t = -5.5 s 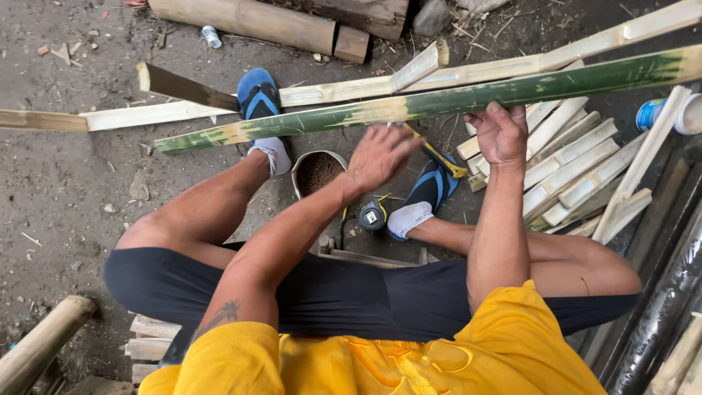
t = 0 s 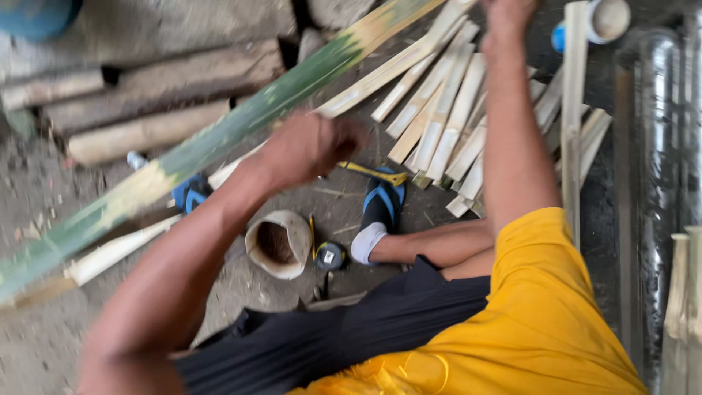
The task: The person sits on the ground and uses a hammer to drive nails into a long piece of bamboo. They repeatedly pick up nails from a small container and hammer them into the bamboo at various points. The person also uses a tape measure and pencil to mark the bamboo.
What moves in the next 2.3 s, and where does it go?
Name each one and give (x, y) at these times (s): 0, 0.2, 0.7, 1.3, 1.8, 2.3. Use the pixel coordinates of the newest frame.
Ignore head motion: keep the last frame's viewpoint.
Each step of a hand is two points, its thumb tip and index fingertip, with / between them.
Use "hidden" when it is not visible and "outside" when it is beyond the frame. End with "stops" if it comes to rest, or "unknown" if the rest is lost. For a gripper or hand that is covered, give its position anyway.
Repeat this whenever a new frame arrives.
long green bamboo strip: (241, 122) (234, 142) (243, 137) (255, 126) (239, 130) (235, 138)
yellow-handled claw hammer: (362, 170) (362, 170) (362, 170) (360, 168) (474, 117) outside
left hand: (344, 149)/(332, 150) outside outside outside outside outside
right hand: outside outside outside (361, 183)/(356, 163) (452, 149)/(454, 135) (569, 51)/outside

